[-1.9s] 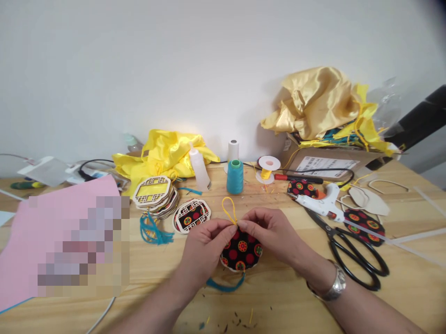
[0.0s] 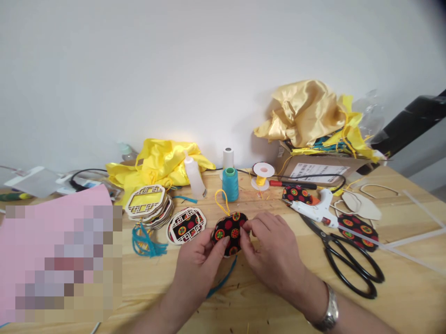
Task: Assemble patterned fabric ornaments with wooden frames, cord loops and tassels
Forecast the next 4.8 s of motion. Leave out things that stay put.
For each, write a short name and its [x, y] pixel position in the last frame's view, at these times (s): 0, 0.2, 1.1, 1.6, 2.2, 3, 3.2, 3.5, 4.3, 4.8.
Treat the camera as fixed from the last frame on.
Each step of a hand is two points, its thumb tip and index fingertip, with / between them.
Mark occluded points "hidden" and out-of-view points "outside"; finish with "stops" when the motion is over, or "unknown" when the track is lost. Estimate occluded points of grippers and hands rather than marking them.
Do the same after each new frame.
black patterned fabric ornament with yellow loop and teal tassel: [231, 234] [229, 233] [227, 229] [235, 245] [235, 241] [236, 238] [233, 245] [237, 238] [239, 233] [231, 226]
left hand: [232, 238]/[233, 240] [233, 235]/[233, 233] [224, 229]/[227, 219] [230, 233]/[232, 228] [214, 221]/[228, 222] [211, 218]/[214, 214] [227, 230]/[224, 226] [208, 217]/[217, 221] [233, 236]/[234, 237] [228, 231]/[227, 233]
right hand: [246, 229]/[245, 235] [252, 223]/[252, 231] [245, 217]/[242, 219] [239, 227]/[243, 238] [240, 223]/[241, 233] [243, 222]/[243, 231] [238, 228]/[241, 238] [242, 222]/[244, 232] [244, 217]/[246, 227] [234, 236]/[240, 247]

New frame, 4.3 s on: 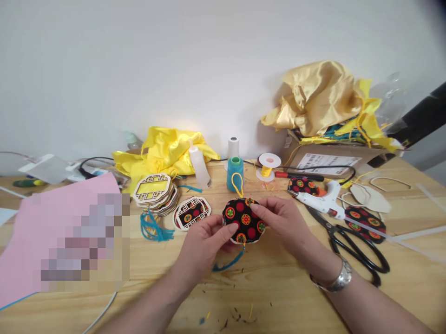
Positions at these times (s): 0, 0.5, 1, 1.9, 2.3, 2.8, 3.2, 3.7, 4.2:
black patterned fabric ornament with yellow loop and teal tassel: [244, 221] [236, 214] [235, 213] [244, 226] [248, 233] [251, 226] stops
wooden lattice frame: [192, 213] [192, 213] [192, 213] [192, 213] [192, 213] [192, 213] [194, 211] [195, 211] [234, 222]
left hand: [238, 223]/[239, 224] [233, 218]/[232, 221] [238, 226]/[236, 225] [247, 238]/[243, 235] [242, 229]/[241, 237] [209, 205]/[205, 199] [209, 217]/[192, 193] [207, 216]/[192, 192] [237, 240]/[231, 198]
right hand: [249, 205]/[251, 215] [239, 223]/[245, 234] [238, 227]/[249, 237] [250, 203]/[247, 218] [247, 209]/[250, 223] [255, 208]/[259, 220] [255, 209]/[253, 211] [258, 206]/[259, 213] [245, 215]/[247, 224]

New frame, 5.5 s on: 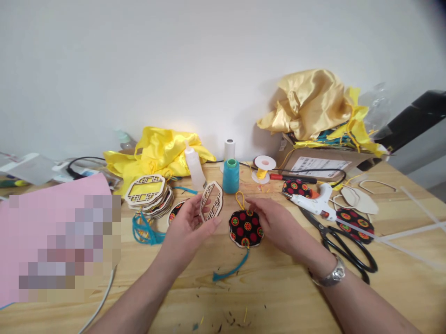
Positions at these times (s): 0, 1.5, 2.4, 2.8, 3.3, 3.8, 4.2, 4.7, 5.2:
wooden lattice frame: [211, 201] [213, 202] [216, 266] [189, 226] [181, 213] [179, 212] [181, 214] [189, 212] [186, 211]
white hot glue gun: [315, 203] [320, 201] [281, 220] [295, 198] [270, 215] [271, 215] stops
black patterned fabric piece: [299, 189] [299, 189] [252, 230] [225, 249] [225, 249] [225, 247] [328, 187] [351, 206] [351, 206]
left hand: [220, 213]/[206, 196] [219, 213]/[208, 196] [209, 312]/[246, 226] [187, 249]/[215, 200] [177, 231]/[206, 195] [176, 229]/[207, 195] [174, 232]/[208, 195] [179, 232]/[208, 198] [179, 230]/[209, 198]
right hand: [261, 213]/[246, 201] [328, 198]/[305, 195] [277, 235]/[260, 228] [296, 213]/[276, 203] [287, 215]/[269, 210] [238, 250]/[242, 251] [347, 188]/[345, 193] [304, 222]/[282, 205] [290, 216]/[269, 206]

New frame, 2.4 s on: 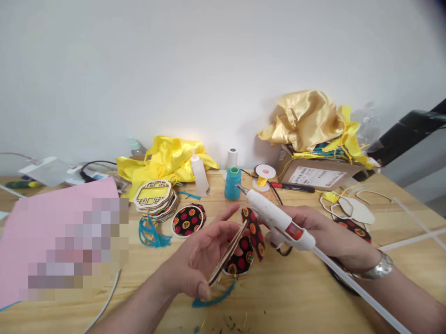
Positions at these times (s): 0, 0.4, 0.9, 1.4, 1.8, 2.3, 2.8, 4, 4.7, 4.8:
wooden lattice frame: [228, 252] [207, 222] [200, 211] [199, 210] [200, 211] [203, 212] [204, 211] [202, 202] [205, 205] [205, 205]
white hot glue gun: [280, 223] [292, 204] [271, 221] [271, 220] [271, 220] [271, 220] [273, 217] [261, 233] stops
black patterned fabric piece: [254, 232] [230, 248] [230, 248] [228, 249] [324, 196] [348, 214] stops
left hand: [217, 298]/[248, 229] [197, 246]/[220, 204] [189, 229]/[212, 199] [187, 228]/[213, 200] [186, 230]/[214, 199] [190, 231]/[214, 202] [190, 229]/[215, 202] [199, 218]/[210, 195] [201, 224]/[214, 197] [201, 223]/[214, 198]
right hand: [277, 237]/[261, 232] [294, 219]/[276, 209] [287, 222]/[269, 216] [240, 254]/[243, 256] [341, 197]/[340, 201] [303, 229]/[282, 211] [289, 222]/[270, 212] [255, 245]/[273, 248] stops

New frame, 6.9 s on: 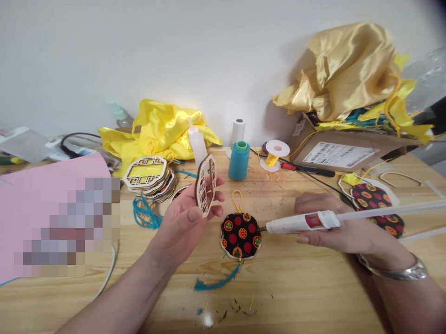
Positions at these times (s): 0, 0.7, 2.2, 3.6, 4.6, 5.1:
wooden lattice frame: [206, 186] [207, 186] [207, 187] [209, 188] [226, 198] [243, 233]
white hot glue gun: [303, 223] [302, 223] [265, 238] [284, 244] [326, 212] [349, 194]
left hand: [200, 205]/[215, 180] [202, 205]/[216, 179] [202, 210]/[218, 178] [203, 212]/[219, 181] [229, 229]/[226, 182] [243, 261]/[241, 217]
right hand: [295, 239]/[312, 237] [292, 235]/[315, 235] [252, 255]/[269, 246] [274, 267]/[299, 254] unknown

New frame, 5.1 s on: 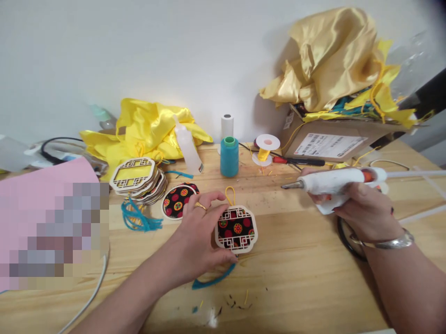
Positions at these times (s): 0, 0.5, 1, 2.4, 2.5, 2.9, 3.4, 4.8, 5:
white hot glue gun: [336, 183] [327, 188] [316, 191] [283, 201] [283, 201] [281, 199] [281, 201] [320, 175] [318, 176]
left hand: [236, 257]/[233, 214] [238, 256]/[233, 217] [238, 256]/[235, 212] [233, 251]/[233, 209] [233, 252]/[233, 209] [234, 250]/[234, 210] [236, 251]/[235, 211] [248, 249]/[253, 241] [245, 237]/[253, 217]
right hand: [353, 185]/[323, 185] [334, 195]/[301, 183] [320, 197]/[292, 188] [277, 227]/[255, 205] [277, 227]/[255, 205] [277, 225]/[255, 203] [276, 224]/[255, 203] [304, 190]/[304, 193] [302, 191]/[303, 195]

